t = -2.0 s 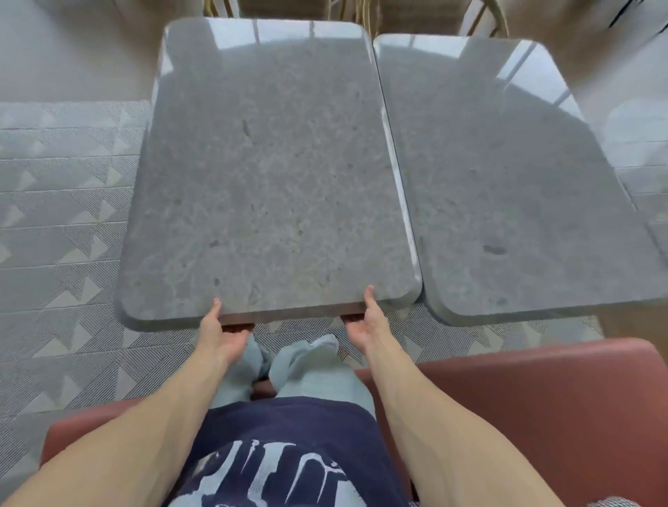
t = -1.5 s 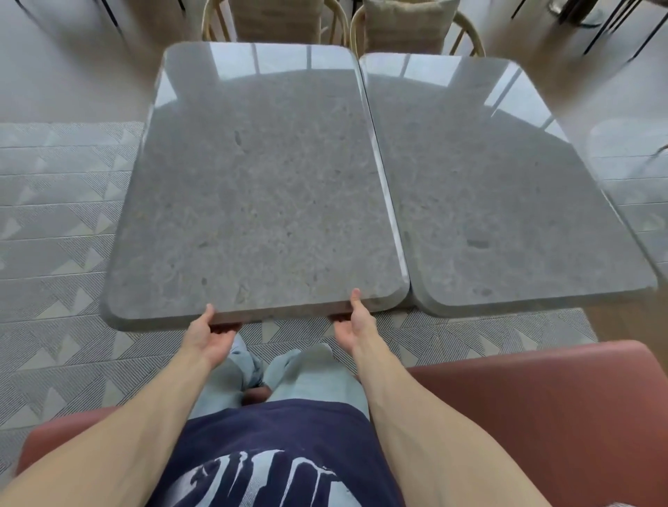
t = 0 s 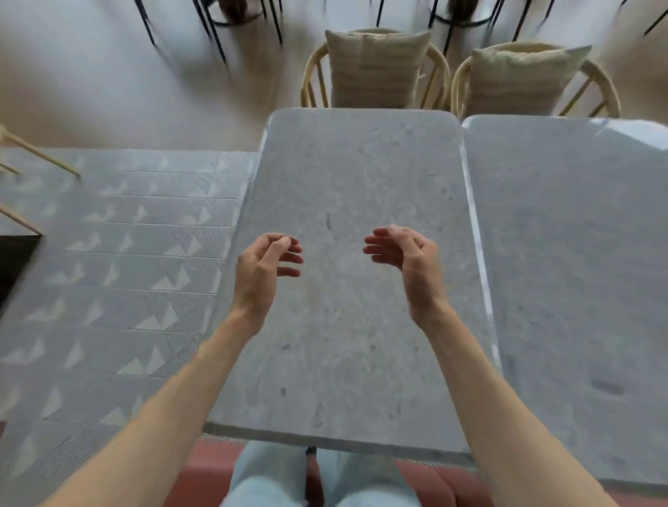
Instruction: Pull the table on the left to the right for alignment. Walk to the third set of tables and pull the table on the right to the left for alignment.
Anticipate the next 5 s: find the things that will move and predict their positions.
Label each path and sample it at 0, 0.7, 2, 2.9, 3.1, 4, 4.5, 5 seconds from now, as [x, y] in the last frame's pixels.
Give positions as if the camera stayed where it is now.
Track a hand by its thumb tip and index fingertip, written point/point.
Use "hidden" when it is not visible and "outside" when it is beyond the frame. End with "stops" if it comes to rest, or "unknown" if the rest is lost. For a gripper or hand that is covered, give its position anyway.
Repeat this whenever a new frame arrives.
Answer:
left hand: [284, 242]/[296, 246] [129, 150]/[149, 155] outside outside outside outside outside outside
right hand: [390, 231]/[372, 236] [221, 149]/[217, 159] outside outside outside outside outside outside

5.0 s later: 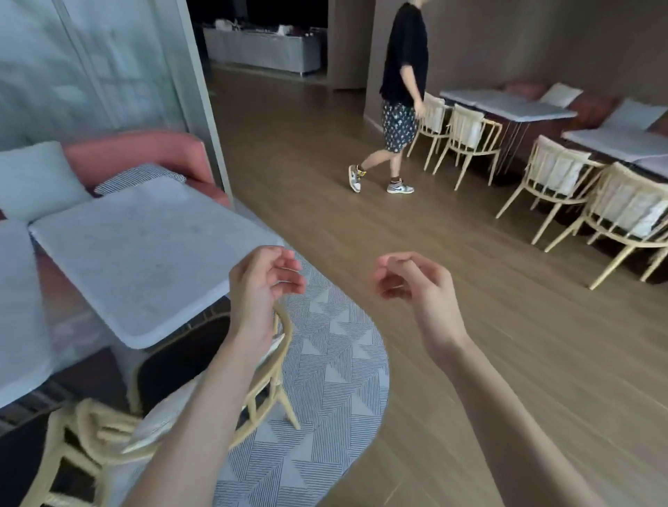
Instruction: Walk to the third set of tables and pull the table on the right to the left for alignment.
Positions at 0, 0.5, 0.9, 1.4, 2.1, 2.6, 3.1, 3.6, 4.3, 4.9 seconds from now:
gray stone-top table: [146, 249] [146, 249] [146, 249] [146, 249] [146, 249] [146, 249] [163, 255] [155, 253] [144, 257] [139, 259]
left hand: [279, 254]/[293, 261] [341, 157]/[348, 161] [249, 148]/[255, 145] [196, 185]/[200, 179] [270, 204]/[264, 211] [252, 241]/[245, 252] [253, 240]/[244, 251] [250, 241]/[245, 251] [237, 250]/[232, 258] [230, 252]/[220, 261]
right hand: [387, 262]/[375, 273] [414, 148]/[406, 155] [301, 125]/[297, 131] [223, 139]/[223, 142] [252, 194]/[247, 199] [236, 231]/[227, 235] [237, 228]/[227, 233] [235, 228]/[225, 235] [222, 236]/[212, 243] [216, 240]/[205, 247]

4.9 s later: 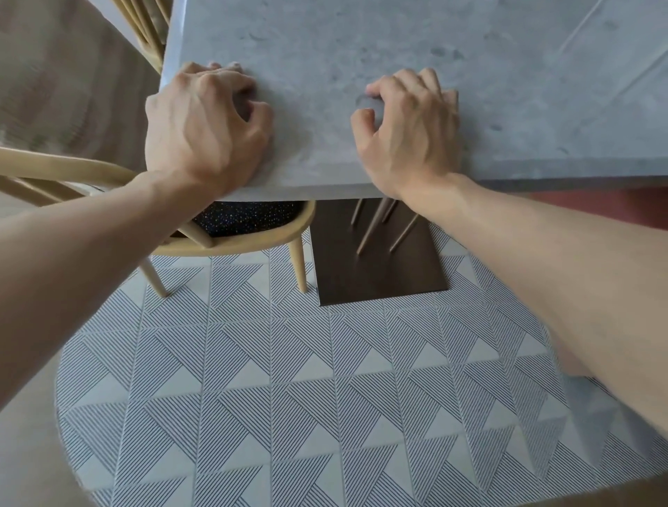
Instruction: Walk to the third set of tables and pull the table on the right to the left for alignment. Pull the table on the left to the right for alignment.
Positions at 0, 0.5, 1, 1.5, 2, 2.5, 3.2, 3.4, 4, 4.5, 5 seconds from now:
gray stone-top table: [444, 57] [444, 62] [461, 75] [461, 75] [461, 75] [461, 75] [461, 75] [461, 75] [461, 75] [487, 71] [478, 73]
left hand: [255, 93]/[258, 80] [251, 96]/[255, 83] outside unknown
right hand: [367, 102]/[369, 92] [367, 102]/[371, 92] outside/[487, 40] unknown

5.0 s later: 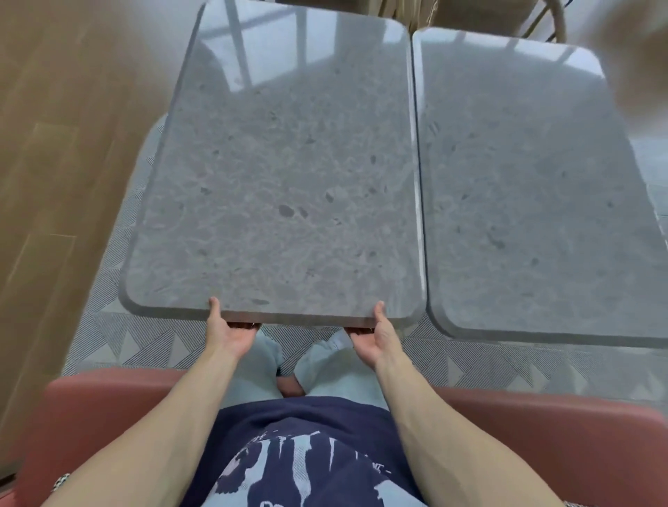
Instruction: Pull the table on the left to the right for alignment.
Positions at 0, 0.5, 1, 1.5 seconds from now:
left hand: [218, 291]/[242, 293] [220, 299]/[240, 299] [221, 306]/[241, 306] [220, 305]/[242, 304]

